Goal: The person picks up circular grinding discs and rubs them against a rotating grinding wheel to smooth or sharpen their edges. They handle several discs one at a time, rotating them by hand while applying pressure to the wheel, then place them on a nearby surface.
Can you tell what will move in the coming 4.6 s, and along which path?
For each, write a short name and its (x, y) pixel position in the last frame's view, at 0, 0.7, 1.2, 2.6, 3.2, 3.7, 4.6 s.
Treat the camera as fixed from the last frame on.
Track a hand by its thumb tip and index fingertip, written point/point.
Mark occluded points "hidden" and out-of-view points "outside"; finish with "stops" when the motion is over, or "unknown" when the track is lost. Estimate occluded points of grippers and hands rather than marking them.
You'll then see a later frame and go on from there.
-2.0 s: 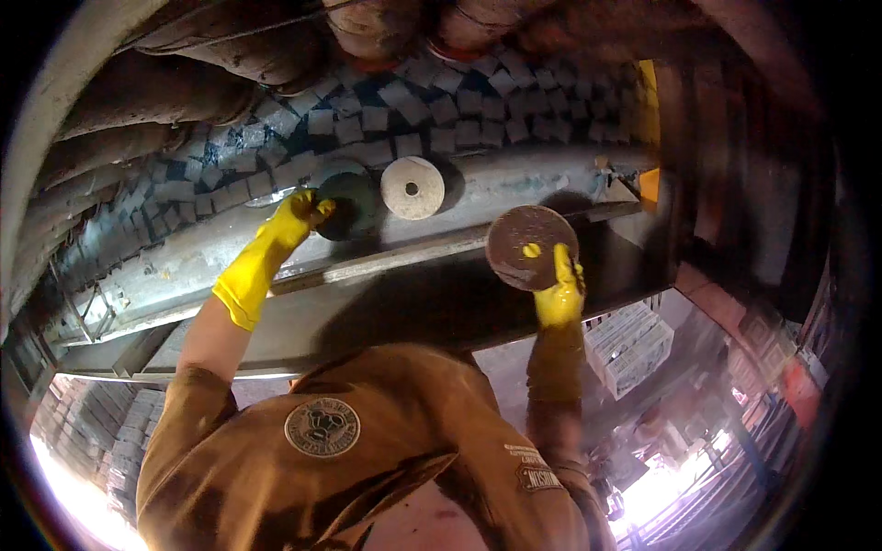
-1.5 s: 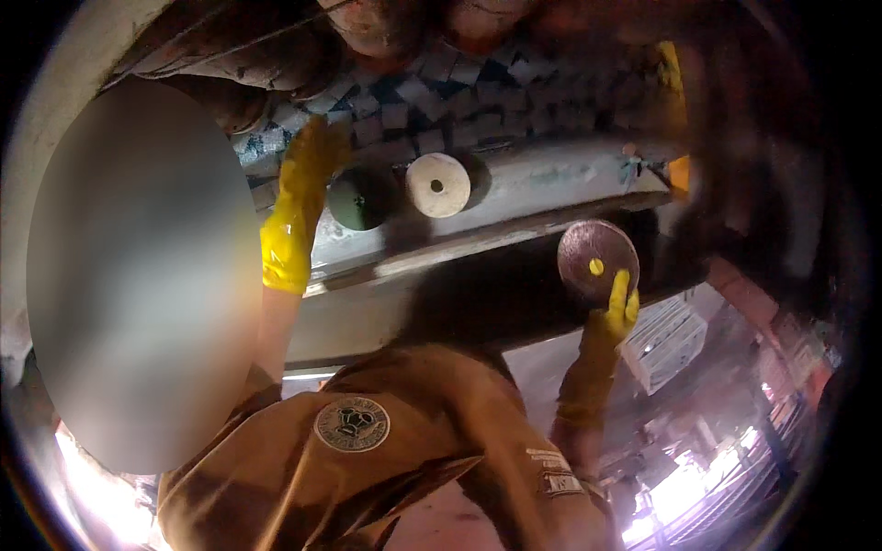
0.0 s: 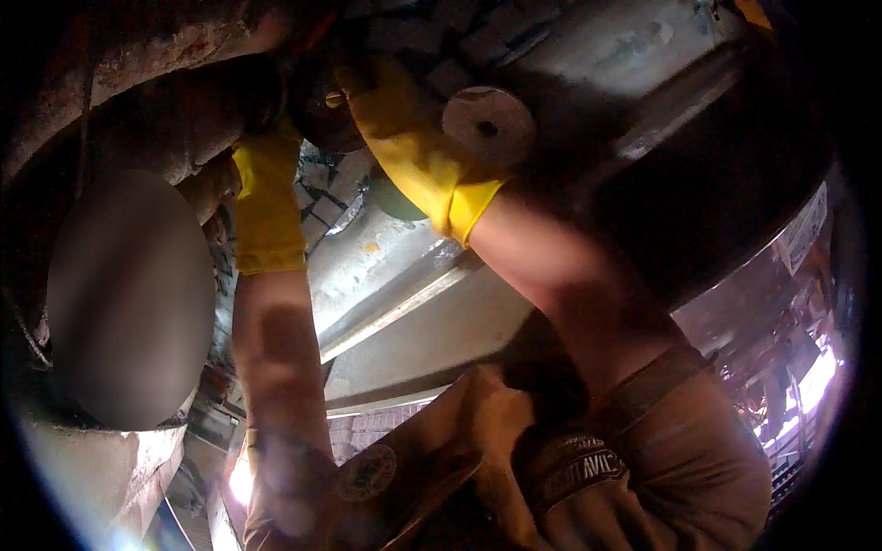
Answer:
brown metal disc: (331, 103) (325, 102) (313, 101) (459, 225) (494, 228) (525, 187) (297, 173)
green polishing disc: hidden hidden hidden (392, 248) (431, 217) (412, 182) (412, 182)
left hand: (237, 116)/(250, 86) (280, 121)/(271, 101) (292, 132)/(278, 115) (380, 257)/(356, 240) (399, 243)/(407, 231) (342, 206)/(339, 191) (211, 167)/(223, 141)
right hand: (342, 78)/(346, 73) (330, 70)/(334, 67) (307, 56)/(314, 51) (439, 221)/(460, 176) (481, 218)/(497, 189) (542, 176)/(549, 151) (294, 161)/(303, 150)

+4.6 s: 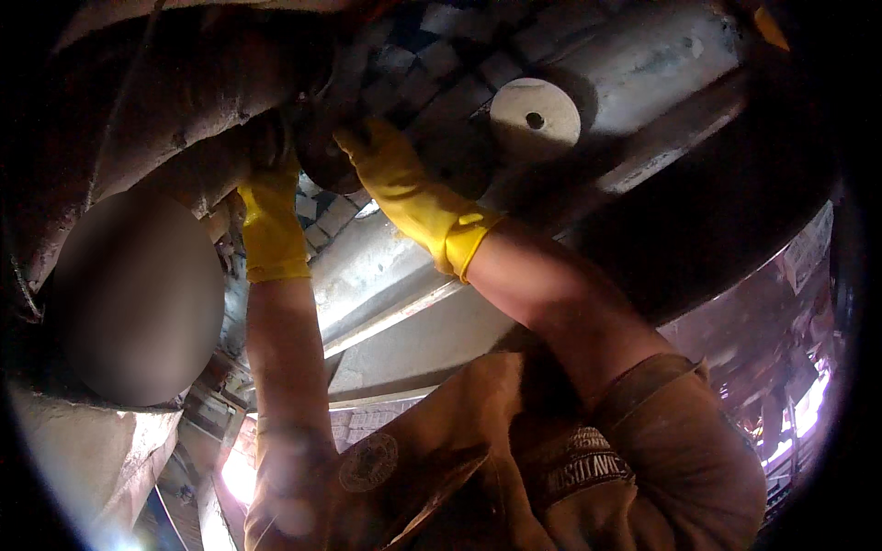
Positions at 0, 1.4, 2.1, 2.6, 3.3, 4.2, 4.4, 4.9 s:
brown metal disc: (335, 149) (316, 132) (397, 131) (474, 136) (723, 186) (736, 192) stops
white disc with black backing: (535, 120) (535, 120) (535, 120) (535, 120) (535, 120) (535, 120) (534, 104) (438, 225)
stack of green polishing discs: (455, 165) (455, 165) (455, 165) (455, 165) (455, 165) (511, 204) (544, 141) (558, 147)
blue and grey polishing disc: hidden hidden hidden (368, 193) (447, 174) hidden hidden hidden
left hand: (238, 139)/(253, 115) (242, 158)/(254, 131) (241, 155)/(264, 135) (342, 209)/(354, 191) (432, 209)/(409, 172) (480, 194)/(482, 163) (487, 137)/(501, 106) (506, 159)/(511, 114)
right hand: (334, 135)/(341, 127) (305, 106)/(310, 99) (286, 142)/(289, 130) (491, 162)/(497, 105) (732, 210)/(739, 234) (723, 222)/(732, 248) (723, 225)/(731, 255) (722, 223)/(729, 260)

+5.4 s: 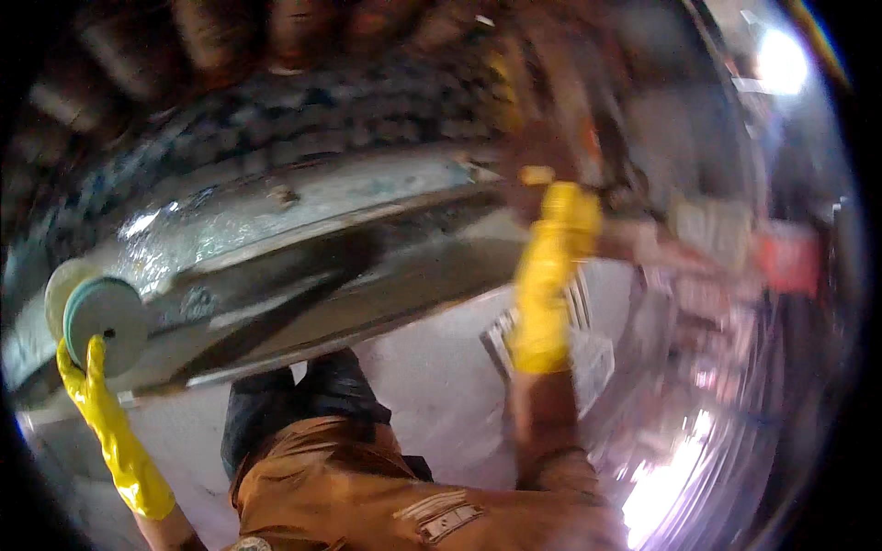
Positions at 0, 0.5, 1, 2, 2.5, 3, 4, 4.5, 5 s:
white disc with black backing: (74, 293) (118, 427) (122, 476) (165, 510) (62, 447) hidden hidden hidden hidden
stack of green polishing discs: (105, 326) (157, 433) (146, 472) (173, 505) (122, 467) hidden hidden hidden hidden
blue and grey polishing disc: (109, 331) (162, 441) (154, 475) (173, 505) (68, 437) hidden hidden hidden hidden
left hand: (93, 341)/(74, 330) (152, 462)/(137, 456) (155, 486)/(138, 492) (168, 502)/(162, 506) (117, 465)/(109, 464) unknown
right hand: (542, 198)/(556, 178) (562, 135)/(585, 124) (203, 307)/(195, 267) (127, 252)/(159, 247) (96, 276)/(119, 274) (68, 290)/(79, 271) (67, 166)/(67, 158) (64, 160)/(71, 145) (69, 165)/(75, 144)

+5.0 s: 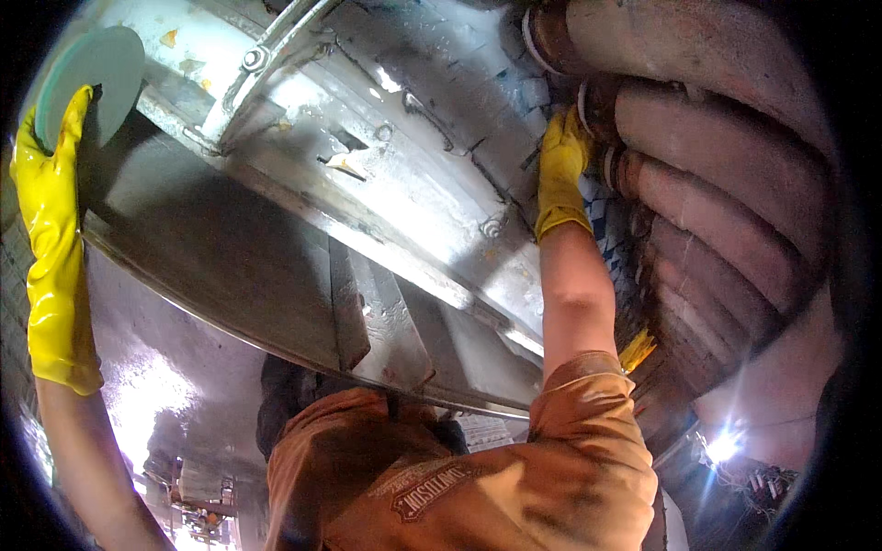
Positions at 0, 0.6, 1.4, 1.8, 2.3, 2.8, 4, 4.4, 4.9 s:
left hand: (82, 106)/(56, 104) (85, 102)/(58, 105) (93, 113)/(61, 107) (100, 111)/(70, 88) unknown
right hand: (552, 114)/(573, 106) (546, 133)/(584, 129) (512, 138)/(537, 113) (183, 263)/(202, 206) (251, 197)/(288, 170) (159, 135)/(178, 128) unknown

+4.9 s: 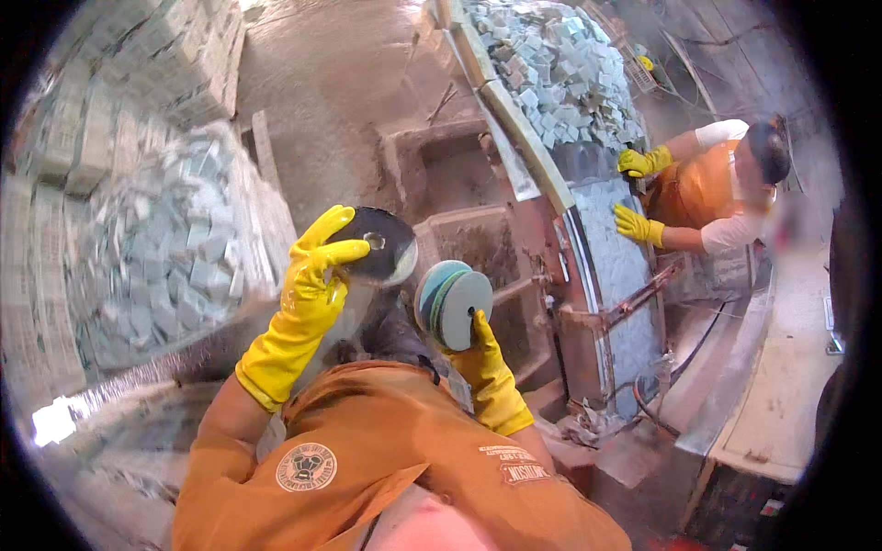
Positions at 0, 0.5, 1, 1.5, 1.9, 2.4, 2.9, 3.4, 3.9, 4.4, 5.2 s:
white disc with black backing: (373, 245) (334, 53) outside outside outside outside outside outside outside outside outside
stack of green polishing discs: (453, 304) (437, 125) (417, 41) outside outside outside outside outside outside outside outside
blue and grey polishing disc: (466, 310) (449, 127) (425, 41) outside outside outside outside outside outside outside outside
left hand: (352, 261)/(362, 248) (307, 80)/(324, 54) (295, 3)/outside outside (272, 15)/(265, 18) outside outside outside outside outside outside
right hand: (482, 312)/(453, 299) (461, 121)/(438, 128) (435, 33)/(418, 45) outside outside outside outside outside outside outside outside

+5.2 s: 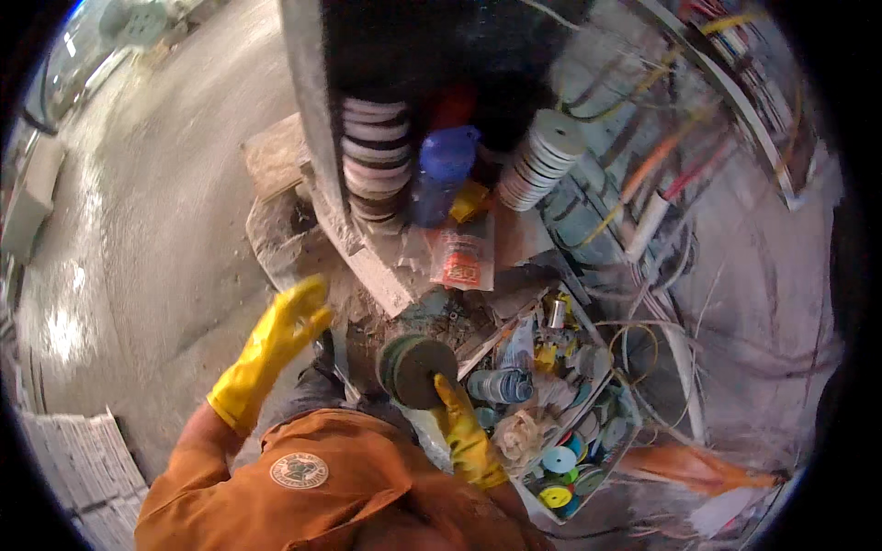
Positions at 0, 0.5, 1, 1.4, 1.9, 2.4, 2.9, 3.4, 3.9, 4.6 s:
stack of green polishing discs: (418, 371) (245, 307) (191, 284) (121, 261) (76, 238) (70, 210) (65, 179) (57, 174) (57, 192) (50, 169)
blue and grey polishing disc: (426, 375) (255, 310) (193, 281) (122, 258) (74, 235) (105, 149) (77, 155) (93, 134) (105, 120) hidden
light blue polishing disc: hidden hidden (133, 302) (110, 274) (73, 249) (64, 217) (59, 186) (51, 180) (54, 194) (46, 172)
left hand: (325, 313)/(318, 285) (203, 313)/(239, 298) (119, 307)/(139, 306) (98, 281)/(118, 279) (68, 253)/(82, 243) (61, 216)/(71, 217) (57, 185)/(64, 186) (53, 174)/(57, 178) (55, 191)/(56, 196) (49, 166)/(50, 172)
right hand: (438, 378)/(427, 367) (261, 309)/(259, 292) (192, 273)/(196, 276) (119, 250)/(125, 254) (73, 229)/(77, 223) (102, 141)/(108, 149) (77, 147)/(80, 152) (129, 144)/(135, 144) (101, 124)/(107, 123) (97, 127)/(101, 127)

